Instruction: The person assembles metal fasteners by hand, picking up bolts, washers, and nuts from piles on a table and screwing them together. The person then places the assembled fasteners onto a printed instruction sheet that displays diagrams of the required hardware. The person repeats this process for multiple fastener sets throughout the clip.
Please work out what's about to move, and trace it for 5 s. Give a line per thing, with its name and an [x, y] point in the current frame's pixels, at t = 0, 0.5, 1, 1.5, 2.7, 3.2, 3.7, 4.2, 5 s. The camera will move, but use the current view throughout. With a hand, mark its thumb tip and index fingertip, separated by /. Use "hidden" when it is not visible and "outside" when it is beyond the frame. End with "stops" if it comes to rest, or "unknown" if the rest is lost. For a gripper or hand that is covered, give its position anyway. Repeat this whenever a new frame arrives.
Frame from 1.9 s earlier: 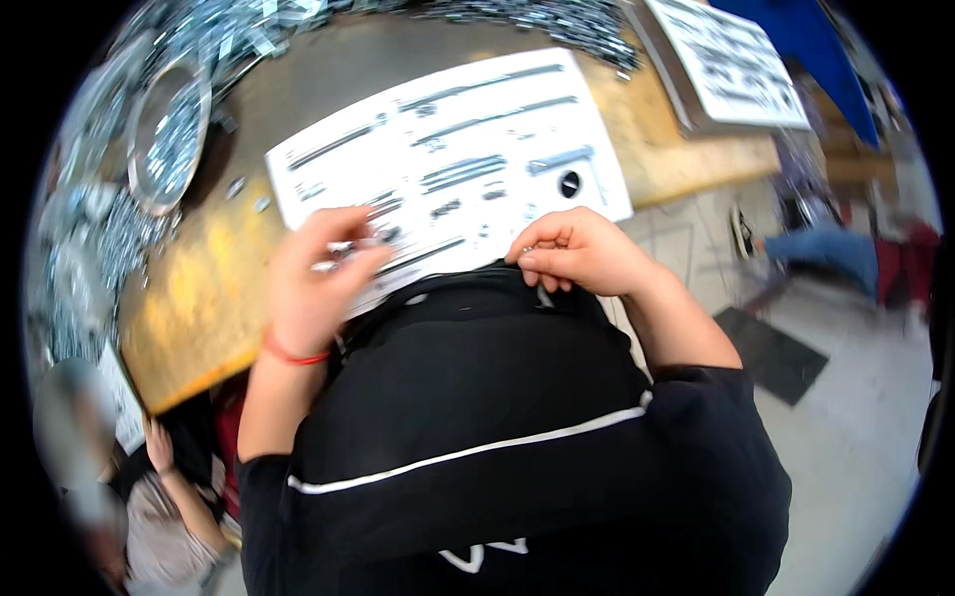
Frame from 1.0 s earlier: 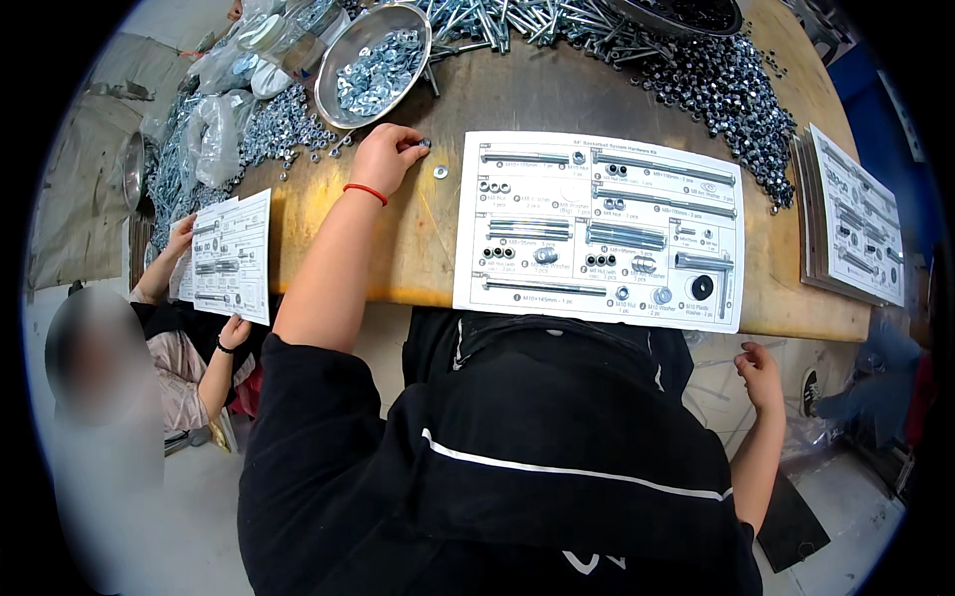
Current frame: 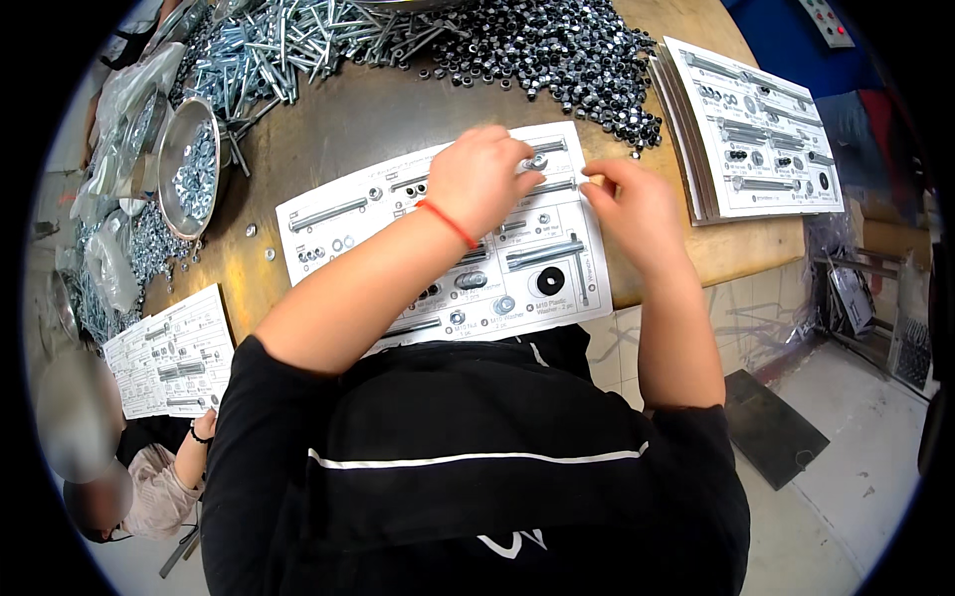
white hardware kit sheet: [445, 243] [445, 243] [445, 243] [439, 248] [758, 154] [754, 146] [752, 128] stops
white hardware kit sheet: [187, 350] [187, 350] [187, 350] [187, 350] [187, 350] [187, 350] [187, 350] [187, 350] [222, 348]
small stack of curved metal washers: [270, 255] [270, 255] [270, 255] [270, 255] [270, 255] [270, 255] [270, 255] [273, 250] [271, 214]
left hand: [537, 175]/[523, 158] [362, 236]/[348, 223] [316, 309]/[296, 279] [296, 269]/[306, 252] [681, 120]/[686, 106] [690, 129]/[681, 119] [411, 153]/[409, 127] [191, 422]/[191, 428] [194, 406]/[194, 401]
right hand: [589, 188]/[587, 174] [547, 171]/[550, 162] [618, 230]/[628, 206] [595, 230]/[610, 197] [856, 168]/[851, 163] [838, 155]/[831, 152] [718, 35]/outside [285, 251]/[276, 237] [283, 213]/[282, 196]

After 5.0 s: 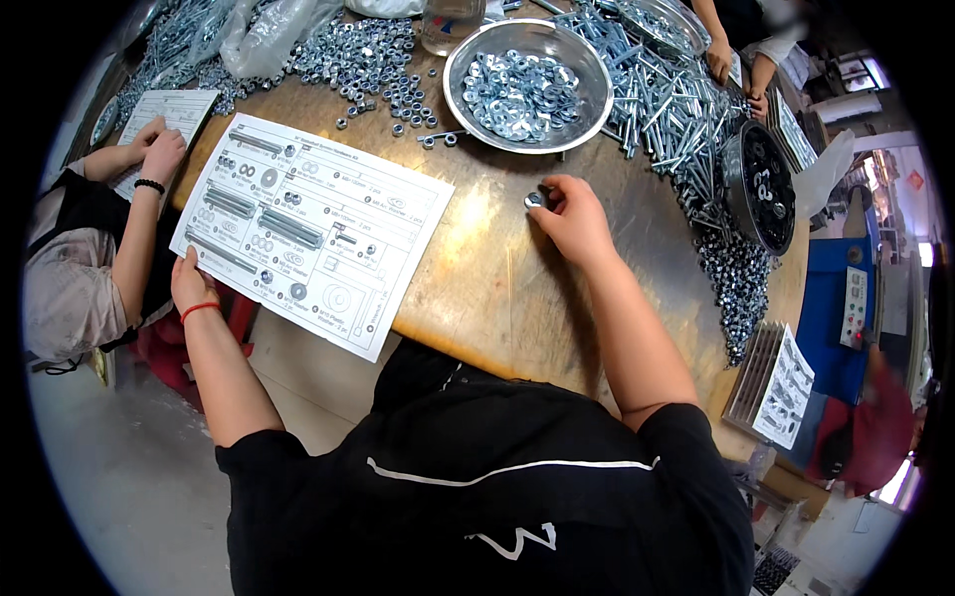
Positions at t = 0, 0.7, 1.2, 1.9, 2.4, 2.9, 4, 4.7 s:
white hardware kit sheet: [310, 231] [455, 266] [564, 303] stops
small stack of curved metal washers: [534, 200] [619, 241] [691, 318] [689, 338] [690, 333] [692, 334] [613, 355] [621, 373]
left hand: [190, 246]/[193, 240] [303, 288]/[301, 266] [452, 360]/[449, 360] [383, 259]/[378, 263] [389, 257]/[380, 259] [390, 257]/[383, 258] [401, 257]/[391, 256] [481, 264]/[465, 222]
right hand: [539, 208]/[547, 194] [613, 248]/[617, 236] [687, 321]/[692, 315] [686, 347]/[690, 338] [686, 338]/[693, 327] [686, 338]/[692, 326] [606, 359]/[609, 347] [675, 360]/[677, 351]

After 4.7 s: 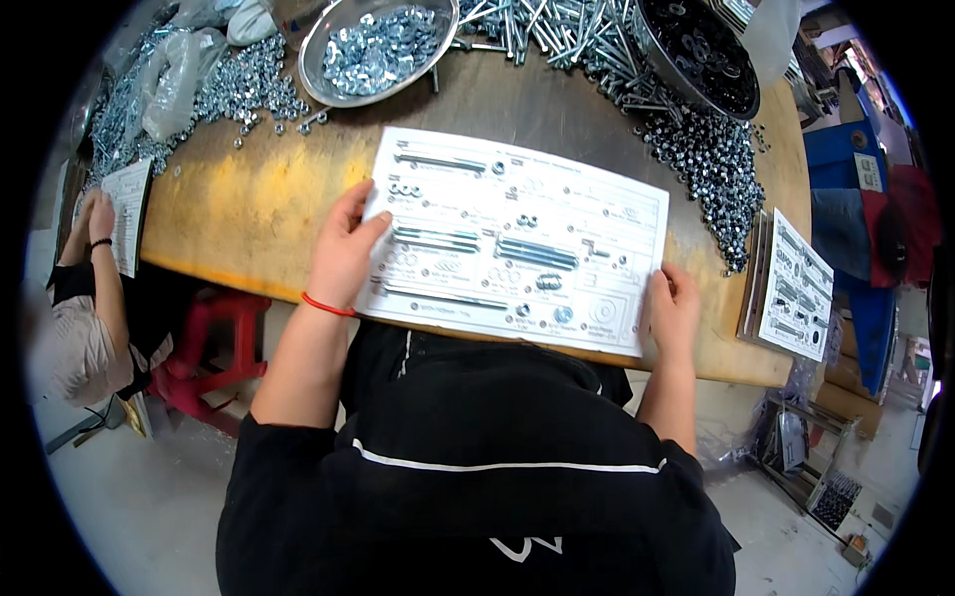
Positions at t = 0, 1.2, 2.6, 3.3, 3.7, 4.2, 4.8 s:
long silver bolt: hidden hidden hidden hidden [547, 62] [639, 202] [607, 243]
left hand: [386, 215]/[372, 184] [374, 161]/[373, 159] [557, 183]/[558, 184] [560, 175]/[561, 166] [522, 63]/[508, 58] [543, 58]/[540, 47] [578, 229]/[577, 228]
right hand: [656, 276]/[661, 265] [504, 60]/[516, 55] [653, 228]/[651, 220] [651, 223]/[653, 212] [537, 79]/[557, 78] [663, 225]/[664, 217] [658, 266]/[661, 257]

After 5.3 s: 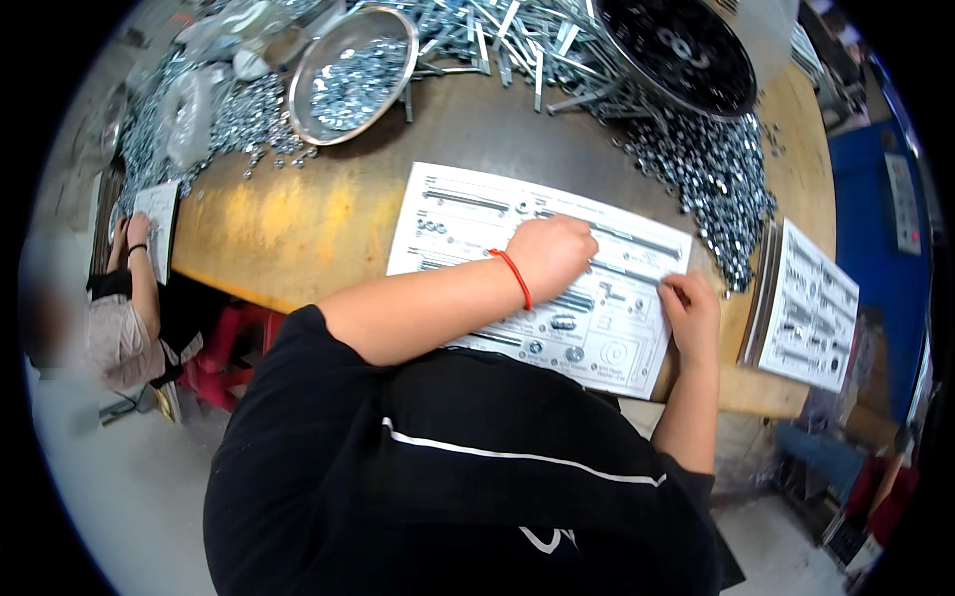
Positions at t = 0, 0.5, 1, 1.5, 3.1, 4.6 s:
silver socket wrench: hidden hidden [458, 16] outside [628, 327] [628, 327]
black plastic washer: hidden hidden hidden hidden [694, 87] [620, 354]
left hand: [582, 266]/[583, 256] [400, 180]/[396, 175] [407, 176]/[410, 177] [407, 174]/[410, 173] [396, 169]/[394, 170] [389, 175]/[387, 166]
right hand: [662, 291]/[667, 284] [608, 207]/[616, 197] [463, 22]/[460, 17] [513, 2]/outside [693, 93]/[699, 85] [634, 354]/[639, 346]

